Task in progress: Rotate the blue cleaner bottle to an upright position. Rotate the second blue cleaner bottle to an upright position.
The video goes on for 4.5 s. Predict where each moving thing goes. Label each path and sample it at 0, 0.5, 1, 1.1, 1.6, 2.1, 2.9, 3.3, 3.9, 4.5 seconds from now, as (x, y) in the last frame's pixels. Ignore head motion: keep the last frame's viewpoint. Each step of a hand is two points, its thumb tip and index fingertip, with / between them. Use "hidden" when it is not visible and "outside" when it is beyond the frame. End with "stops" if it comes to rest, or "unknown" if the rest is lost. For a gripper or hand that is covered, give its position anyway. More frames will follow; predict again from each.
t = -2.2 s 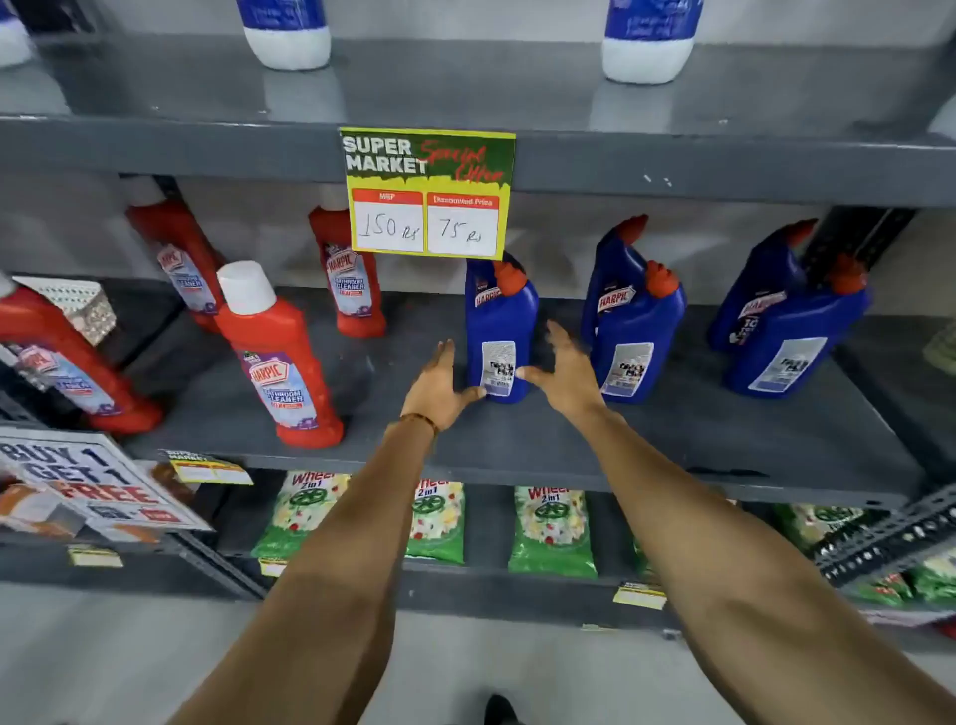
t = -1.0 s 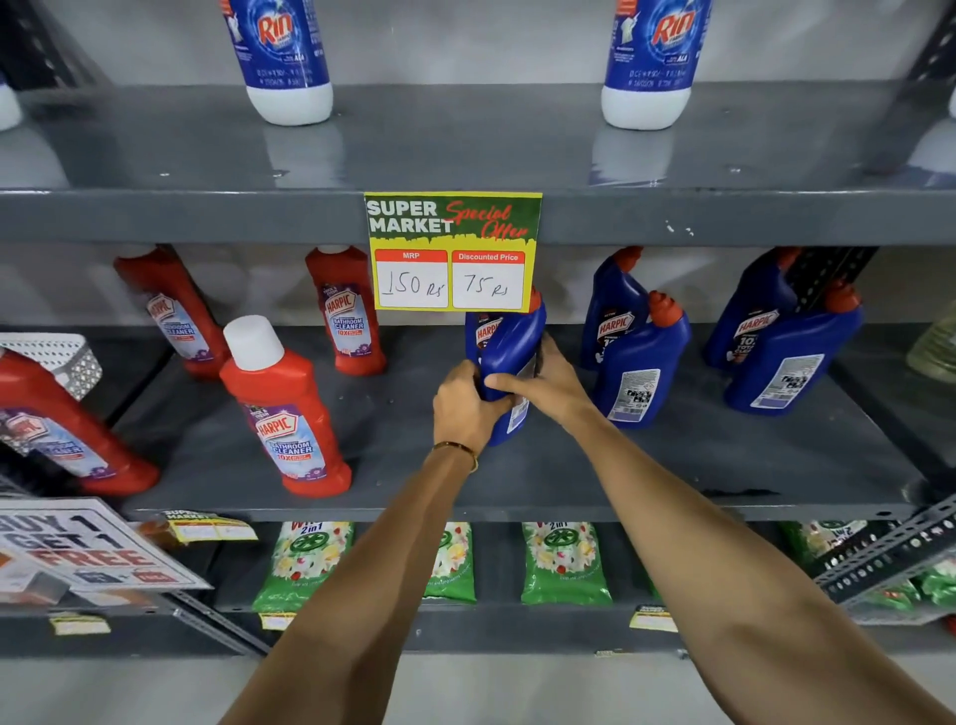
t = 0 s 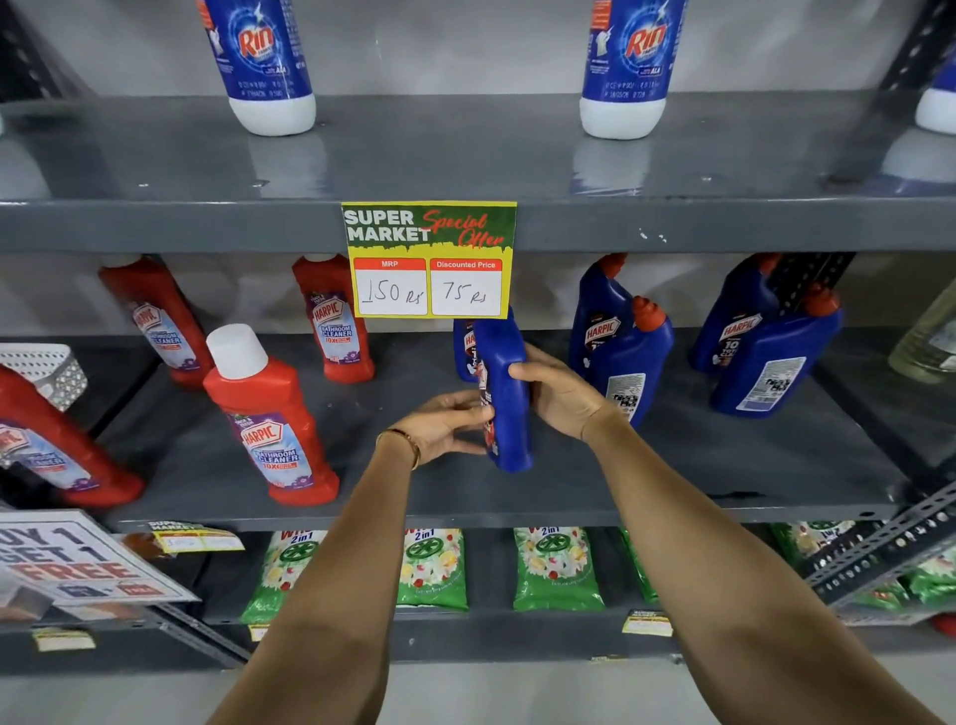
blue Harpic cleaner bottle: (503, 389) (483, 383) stops
blue Harpic cleaner bottle: (629, 368) (629, 368) (629, 368) (629, 368) (629, 368) (629, 367) (634, 363) (653, 362) (667, 365) (630, 377)
left hand: (496, 415)/(506, 401) (501, 412)/(459, 396) (497, 422)/(456, 410) (489, 422)/(453, 418) (540, 445)/(526, 450) (614, 401)/(570, 370) (635, 397)/(597, 385) (658, 395)/(614, 385) (642, 399)/(651, 398) (640, 415)/(594, 396)
right hand: (503, 372)/(485, 346) (500, 379)/(498, 347) (498, 389)/(493, 356) (505, 389)/(504, 358) (607, 418)/(611, 414) (649, 388)/(663, 360) (650, 374)/(638, 342) (627, 379)/(638, 335) (672, 371)/(647, 337) (662, 374)/(646, 347)

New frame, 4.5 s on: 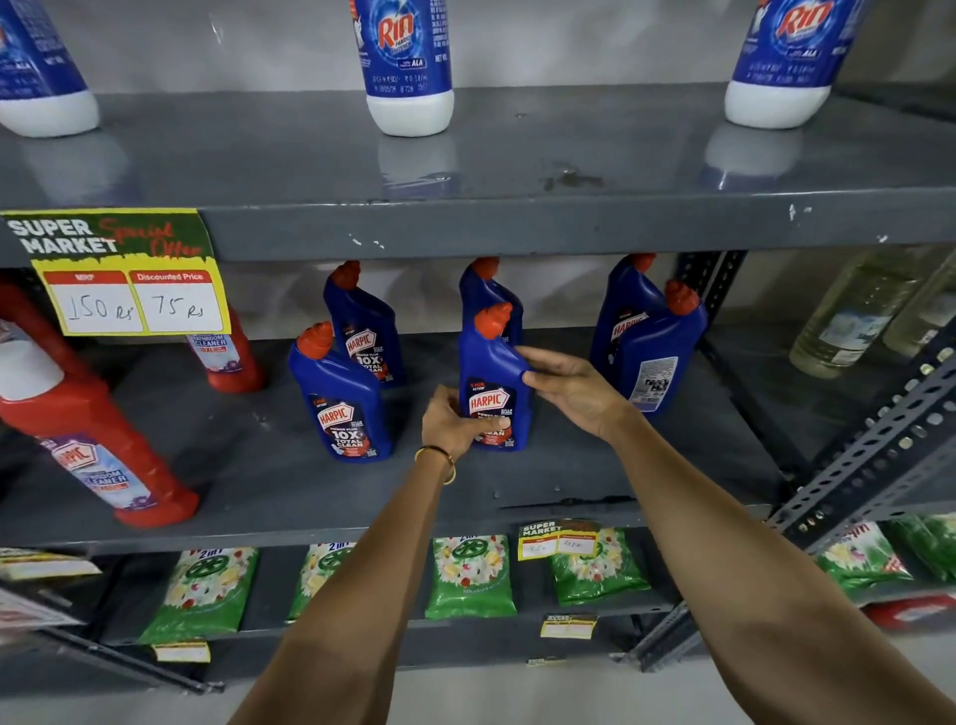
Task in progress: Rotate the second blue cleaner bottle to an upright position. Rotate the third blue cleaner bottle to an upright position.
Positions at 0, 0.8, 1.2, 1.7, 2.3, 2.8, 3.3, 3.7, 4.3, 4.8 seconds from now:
blue Harpic cleaner bottle: (657, 354) (657, 354) (657, 354) (655, 355) (654, 358) (667, 343) (683, 348) (679, 353) (669, 358) (659, 360)
left hand: (507, 421)/(467, 402) (494, 434)/(461, 429) (543, 439)/(524, 458) (641, 387)/(607, 367) (652, 395)/(624, 362) (668, 375)/(637, 362) (673, 379)/(658, 361) (656, 389)/(651, 379) (668, 404)/(622, 379) (664, 412)/(624, 383)
right hand: (522, 379)/(513, 351) (541, 383)/(548, 369) (627, 395)/(637, 396) (666, 372)/(689, 357) (657, 372)/(661, 354) (671, 363)/(672, 324) (662, 357)/(668, 336) (682, 349)/(665, 333) (680, 363)/(678, 336) (669, 368)/(665, 337)

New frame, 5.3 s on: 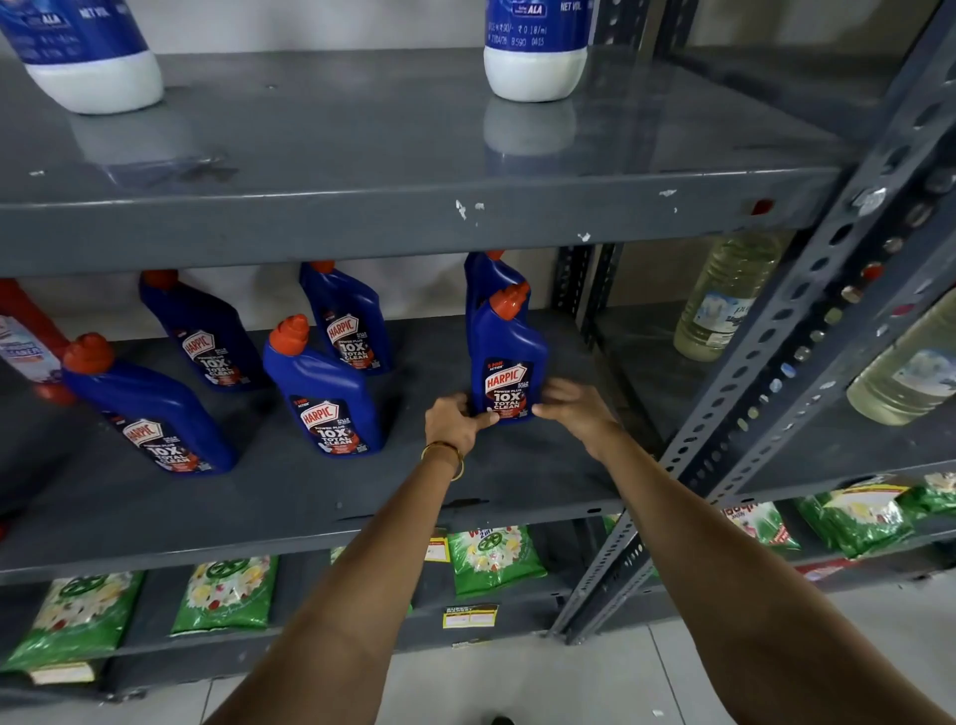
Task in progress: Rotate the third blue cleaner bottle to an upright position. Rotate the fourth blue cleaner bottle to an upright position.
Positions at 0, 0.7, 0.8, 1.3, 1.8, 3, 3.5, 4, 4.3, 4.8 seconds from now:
blue Harpic cleaner bottle: (323, 392) (323, 392) (323, 392) (323, 392) (323, 392) (323, 392) (323, 392) (331, 391) (331, 413) (331, 443)
blue Harpic cleaner bottle: (508, 359) (512, 373) (514, 383) (529, 423) (530, 429) stops
left hand: (502, 417)/(481, 405) (502, 425)/(483, 423) (504, 437)/(484, 434) (515, 481)/(490, 469) (516, 487)/(490, 473) (306, 509)/(297, 494) (305, 459)/(294, 447) (321, 450)/(319, 437) (322, 470)/(317, 458) (320, 499)/(315, 481)
right hand: (530, 412)/(541, 386) (527, 424)/(535, 403) (529, 434)/(537, 412) (543, 476)/(546, 455) (543, 482)/(546, 462) (390, 506)/(426, 489) (354, 449)/(384, 424) (363, 441)/(371, 420) (367, 458)/(375, 440) (372, 490)/(377, 474)

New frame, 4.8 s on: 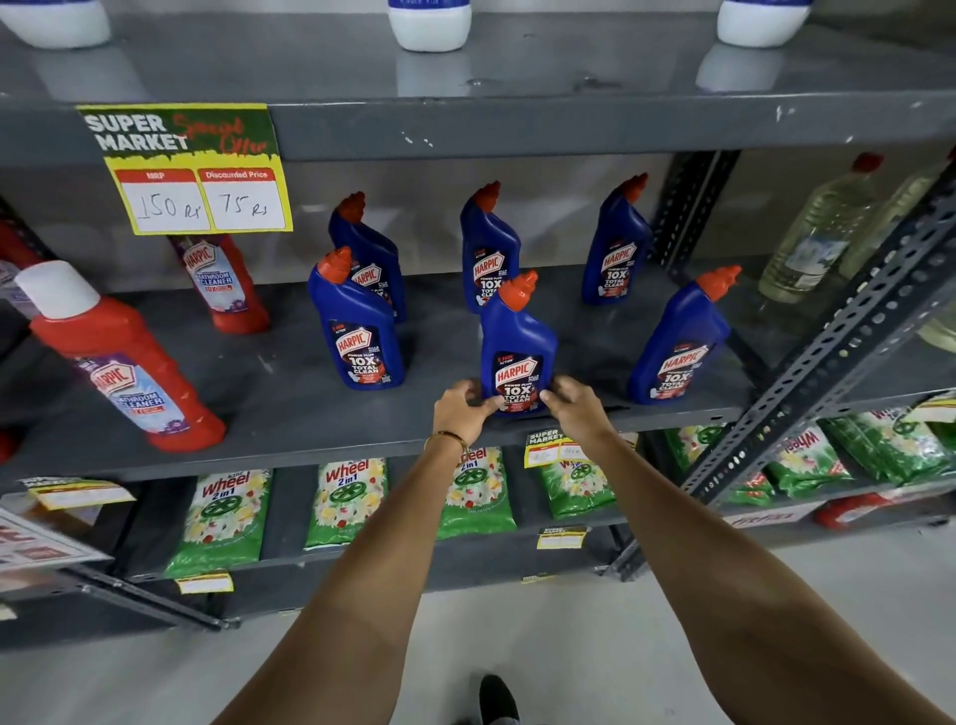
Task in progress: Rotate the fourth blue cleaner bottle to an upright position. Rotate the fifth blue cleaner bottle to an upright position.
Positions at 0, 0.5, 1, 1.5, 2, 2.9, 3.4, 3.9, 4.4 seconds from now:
blue Harpic cleaner bottle: (357, 326) (357, 326) (357, 326) (357, 326) (357, 326) (359, 325) (356, 358) (354, 366) (353, 366)
left hand: (503, 398)/(487, 389) (505, 398)/(488, 389) (506, 400)/(488, 388) (436, 415)/(423, 405) (340, 411)/(331, 403) (349, 373)/(345, 362) (340, 401)/(335, 389) (338, 413)/(333, 398) (338, 412)/(332, 399)
right hand: (542, 393)/(538, 384) (543, 393)/(538, 384) (544, 395)/(538, 382) (534, 417)/(538, 420) (431, 425)/(442, 412) (387, 380)/(393, 358) (385, 408)/(389, 392) (385, 418)/(389, 403) (384, 416)/(391, 401)

